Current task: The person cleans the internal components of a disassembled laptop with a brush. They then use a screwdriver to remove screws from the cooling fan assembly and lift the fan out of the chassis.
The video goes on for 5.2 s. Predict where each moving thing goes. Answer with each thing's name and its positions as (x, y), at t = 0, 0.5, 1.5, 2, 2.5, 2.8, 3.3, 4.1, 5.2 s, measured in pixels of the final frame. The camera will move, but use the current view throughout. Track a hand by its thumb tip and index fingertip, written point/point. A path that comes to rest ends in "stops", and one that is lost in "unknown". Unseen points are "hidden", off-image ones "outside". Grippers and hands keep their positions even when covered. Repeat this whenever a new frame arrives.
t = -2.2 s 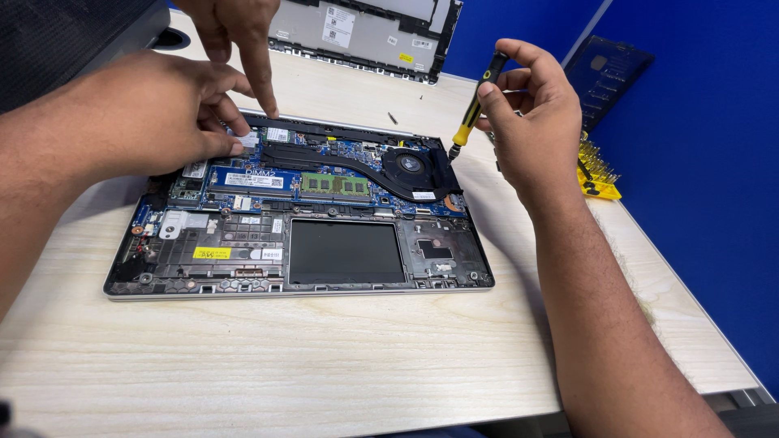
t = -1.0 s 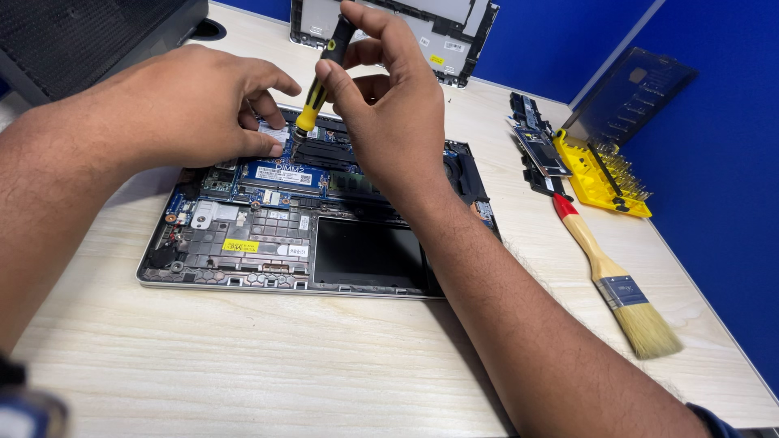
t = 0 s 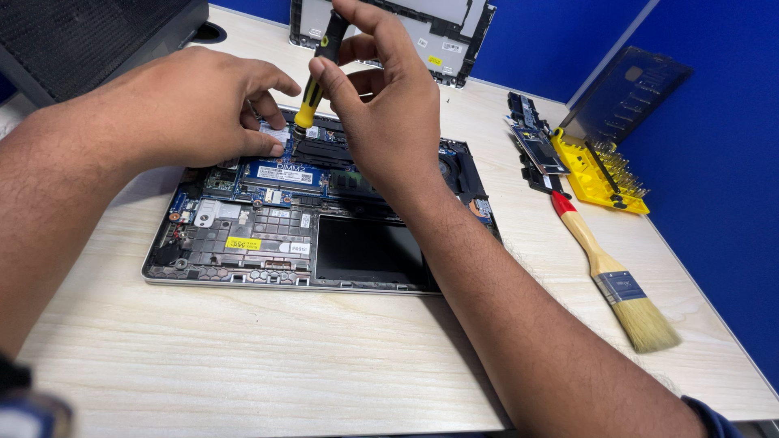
yellow and black screwdriver: (313, 91) (310, 91) (300, 90) (300, 88) (303, 87) (303, 88) (302, 89) (477, 148) (480, 181)
black heatsink with heat pipe: (331, 153) (331, 153) (331, 153) (331, 153) (331, 153) (331, 153) (331, 153) (331, 153) (390, 163)
left hand: (275, 143)/(274, 77) (276, 143)/(275, 78) (276, 147)/(273, 88) (280, 145)/(270, 92) (278, 146)/(273, 85) (279, 147)/(274, 85) (280, 145)/(273, 84) (312, 165)/(323, 106) (323, 167)/(337, 114)
right hand: (316, 67)/(339, 5) (314, 70)/(337, 5) (288, 65)/outside (284, 60)/outside (303, 56)/(307, 1) (309, 58)/outside (311, 61)/outside (441, 169)/(461, 172) (450, 204)/(457, 196)

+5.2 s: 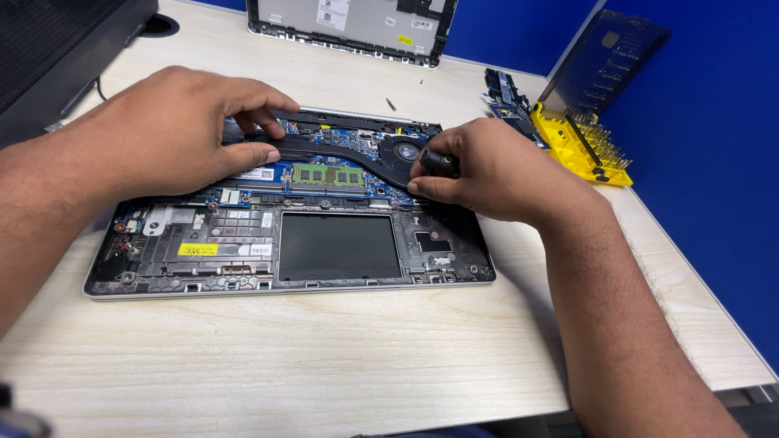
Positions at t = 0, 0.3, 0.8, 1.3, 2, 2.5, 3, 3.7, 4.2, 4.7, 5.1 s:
yellow and black screwdriver: (441, 164) (443, 164) (426, 149) (300, 116) (298, 121) (301, 120) (304, 111) (463, 118) (500, 146) (481, 153) (477, 145)
black heatsink with heat pipe: (346, 152) (346, 152) (341, 153) (262, 145) (260, 145) (262, 144) (268, 140) (336, 147) stops
left hand: (274, 161)/(285, 103) (274, 160)/(282, 101) (219, 116)/(245, 75) (195, 104)/(240, 72) (196, 107)/(235, 75) (197, 106)/(239, 75) (253, 139)/(254, 73) (260, 150)/(274, 77) stops
right hand: (411, 191)/(419, 181) (411, 191)/(418, 179) (392, 175)/(403, 168) (271, 168)/(283, 132) (271, 166)/(290, 135) (273, 167)/(289, 131) (273, 157)/(291, 128) (425, 146)/(432, 139) (466, 157)/(475, 163) (438, 182)/(440, 135) (434, 185)/(432, 134)

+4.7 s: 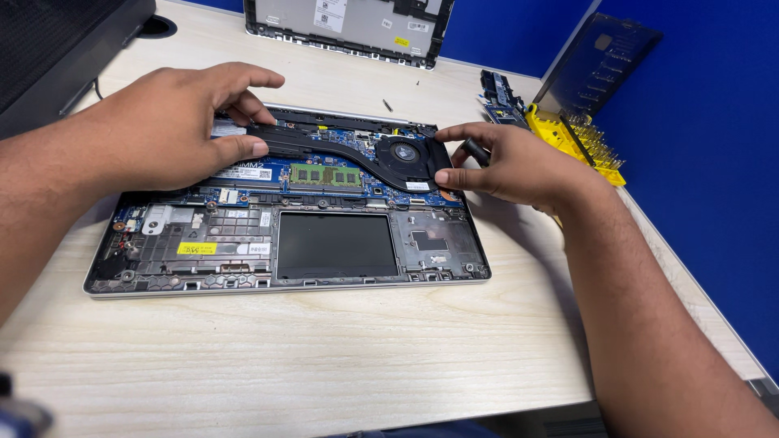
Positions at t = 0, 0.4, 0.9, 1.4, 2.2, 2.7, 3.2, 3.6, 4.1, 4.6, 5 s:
yellow and black screwdriver: (480, 153) (476, 146) (474, 148) (477, 164) (455, 178) (525, 136) (506, 162) (488, 162) (485, 163) (487, 163) (494, 158)
black heatsink with heat pipe: (343, 150) (343, 148) (344, 149) (344, 150) (346, 151) (345, 150) (341, 154) (409, 185) (421, 167) stops
left hand: (265, 154)/(274, 79) (265, 151)/(274, 76) (261, 148)/(269, 70) (262, 150)/(270, 71) (265, 150)/(272, 75) (265, 148)/(271, 74) (292, 159)/(298, 114) (393, 197)/(392, 173) (409, 201)/(384, 187) (392, 193)/(384, 163) (403, 187)/(379, 159)
right hand: (437, 182)/(439, 137) (434, 185)/(431, 135) (435, 187)/(424, 135) (436, 203)/(432, 174) (434, 197)/(428, 180) (480, 147)/(481, 147) (464, 181)/(469, 181) (457, 185)/(463, 181) (448, 188)/(461, 191) (449, 187)/(462, 190) (457, 174)/(465, 183)

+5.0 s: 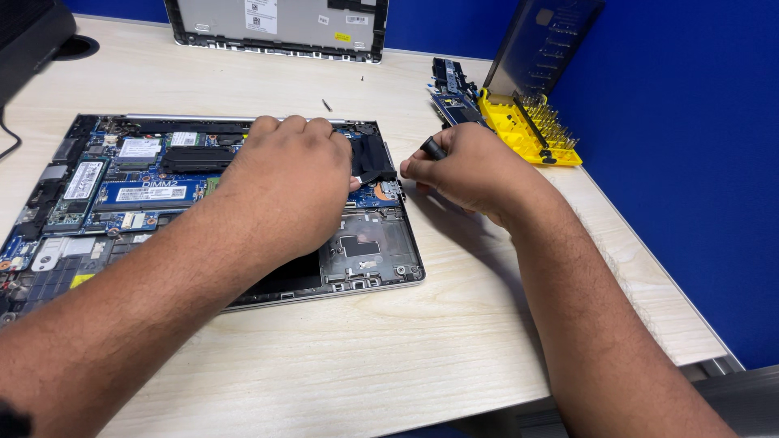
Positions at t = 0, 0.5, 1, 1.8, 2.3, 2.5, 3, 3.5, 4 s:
yellow and black screwdriver: (437, 152) (460, 188) (455, 186) (447, 184) (448, 178) (449, 177) (451, 166) (459, 157) (461, 152)
black heatsink with heat pipe: (368, 170) (369, 171) (369, 169) (369, 169) (291, 148) (294, 144) (290, 124) (320, 85) (291, 52)
left hand: (346, 190)/(319, 164) (349, 188)/(320, 167) (346, 184)/(321, 162) (349, 186)/(325, 162) (245, 195)/(234, 108) (223, 189)/(217, 105) (199, 146)/(201, 71) (198, 111)/(233, 94) (208, 111)/(240, 121)
right hand: (401, 171)/(412, 180) (393, 162)/(412, 180) (388, 161)/(411, 175) (387, 154)/(393, 153) (391, 139)/(399, 147) (392, 134)/(397, 139) (398, 122)/(394, 115) (429, 77)/(409, 96) (417, 86)/(425, 108)

